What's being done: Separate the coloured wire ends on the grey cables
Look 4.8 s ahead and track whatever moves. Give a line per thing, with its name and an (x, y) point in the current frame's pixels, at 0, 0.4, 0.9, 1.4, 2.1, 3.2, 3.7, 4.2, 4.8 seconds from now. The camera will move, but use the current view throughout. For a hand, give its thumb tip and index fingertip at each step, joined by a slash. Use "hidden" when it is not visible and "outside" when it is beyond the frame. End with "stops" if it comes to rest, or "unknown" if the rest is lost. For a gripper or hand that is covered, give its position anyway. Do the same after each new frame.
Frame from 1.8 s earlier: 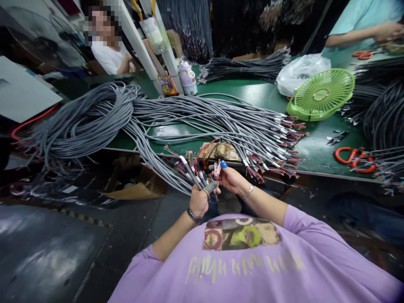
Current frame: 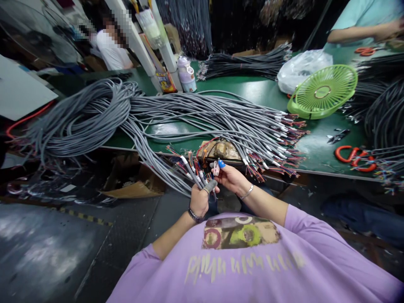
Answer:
bunch of grey cables with coloured wire ends: (181, 181) (178, 185) (176, 188) (165, 190) (165, 186) (178, 188) (181, 190) (175, 188) (165, 191)
left hand: (215, 181)/(216, 187) (213, 186)/(214, 189) (216, 198)/(212, 186) (197, 198)/(201, 193) (167, 194)/(176, 199) (210, 192)/(213, 195) (223, 207)/(220, 196) (214, 209)/(212, 191) (174, 217)/(177, 209)
right hand: (217, 160)/(213, 165) (224, 162)/(219, 172) (208, 198)/(206, 192) (219, 191)/(218, 190) (215, 215)/(216, 213) (216, 204)/(215, 201) (209, 200)/(209, 200) (208, 203)/(206, 198) (215, 208)/(210, 208)

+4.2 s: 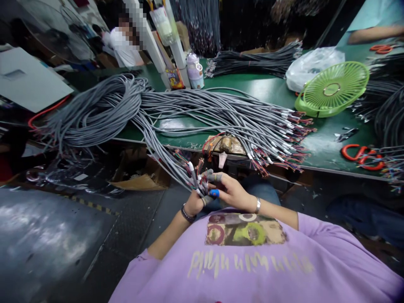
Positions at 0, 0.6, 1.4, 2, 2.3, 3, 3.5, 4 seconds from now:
bunch of grey cables with coloured wire ends: (182, 177) (173, 178) (183, 176) (184, 173) (186, 175) stops
left hand: (218, 198)/(217, 182) (181, 202)/(183, 196) (216, 186)/(219, 185) (216, 186)/(219, 185) (223, 186)/(221, 190) (221, 184)/(219, 187) (223, 187)/(222, 189) (222, 185)/(221, 192)
right hand: (213, 192)/(211, 187) (219, 197)/(214, 197) (220, 199)/(220, 199) (221, 198)/(218, 198) (223, 184)/(222, 183) (218, 182)/(221, 182) (217, 182)/(219, 181) (220, 179)/(225, 183)

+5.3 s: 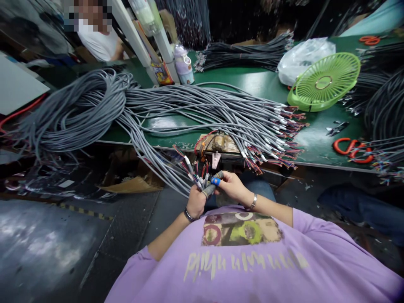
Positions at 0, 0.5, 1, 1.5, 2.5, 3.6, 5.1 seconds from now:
left hand: (217, 185)/(216, 191) (213, 183)/(212, 190) (213, 181)/(212, 188) (216, 180)/(213, 184) (215, 177)/(212, 183) (217, 177)/(213, 183) (215, 178)/(215, 184)
right hand: (211, 181)/(215, 182) (212, 182)/(214, 181) (213, 180)/(215, 181) (222, 156)/(216, 167) (218, 153)/(211, 160) (221, 150)/(212, 161) (217, 154)/(213, 159)

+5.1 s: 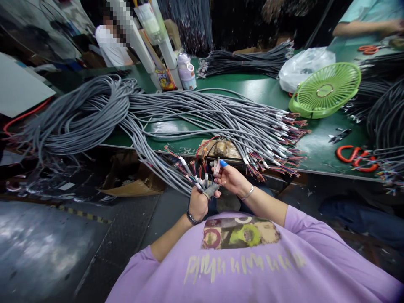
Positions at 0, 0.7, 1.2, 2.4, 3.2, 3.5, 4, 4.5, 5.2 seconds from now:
right hand: (219, 160)/(215, 165) (221, 158)/(217, 168) (222, 156)/(215, 164) (218, 157)/(214, 164) (221, 157)/(214, 166) (219, 159)/(215, 165) (218, 158)/(215, 163) (220, 158)/(215, 166) (218, 176)/(221, 180)

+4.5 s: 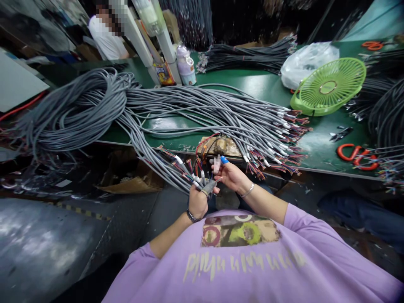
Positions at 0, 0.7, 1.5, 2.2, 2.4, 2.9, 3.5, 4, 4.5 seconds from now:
left hand: (214, 181)/(215, 187) (216, 185)/(216, 191) (218, 177)/(217, 182) (221, 189)/(220, 195) (223, 194)/(221, 199) (221, 190)/(221, 196) (214, 185)/(215, 190) (216, 187)/(216, 193) (213, 184)/(213, 189)
right hand: (221, 155)/(215, 163) (218, 174)/(221, 178) (220, 154)/(215, 163) (216, 184)/(217, 186) (216, 187)/(218, 188) (217, 186)/(219, 187) (216, 181)/(219, 184) (213, 184)/(217, 184) (217, 183)/(219, 185)

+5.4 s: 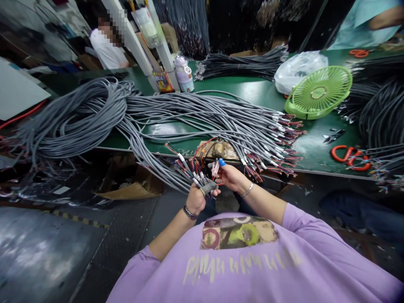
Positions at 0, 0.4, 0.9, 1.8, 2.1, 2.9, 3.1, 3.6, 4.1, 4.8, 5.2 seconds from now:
left hand: (215, 183)/(215, 187) (217, 183)/(216, 190) (213, 184)/(214, 191) (214, 183)/(216, 189) (212, 184)/(213, 188) (212, 180)/(214, 186) (214, 180)/(215, 186) (213, 184)/(215, 191) (220, 192)/(220, 198) (213, 187)/(213, 193) (212, 186)/(212, 191)
right hand: (218, 158)/(213, 168) (221, 157)/(212, 167) (217, 161)/(213, 168) (220, 157)/(212, 167) (217, 161)/(213, 167) (219, 159)/(215, 170) (219, 156)/(209, 167) (223, 160)/(213, 172) (216, 187)/(216, 188) (213, 185)/(216, 185) (215, 182)/(217, 184)

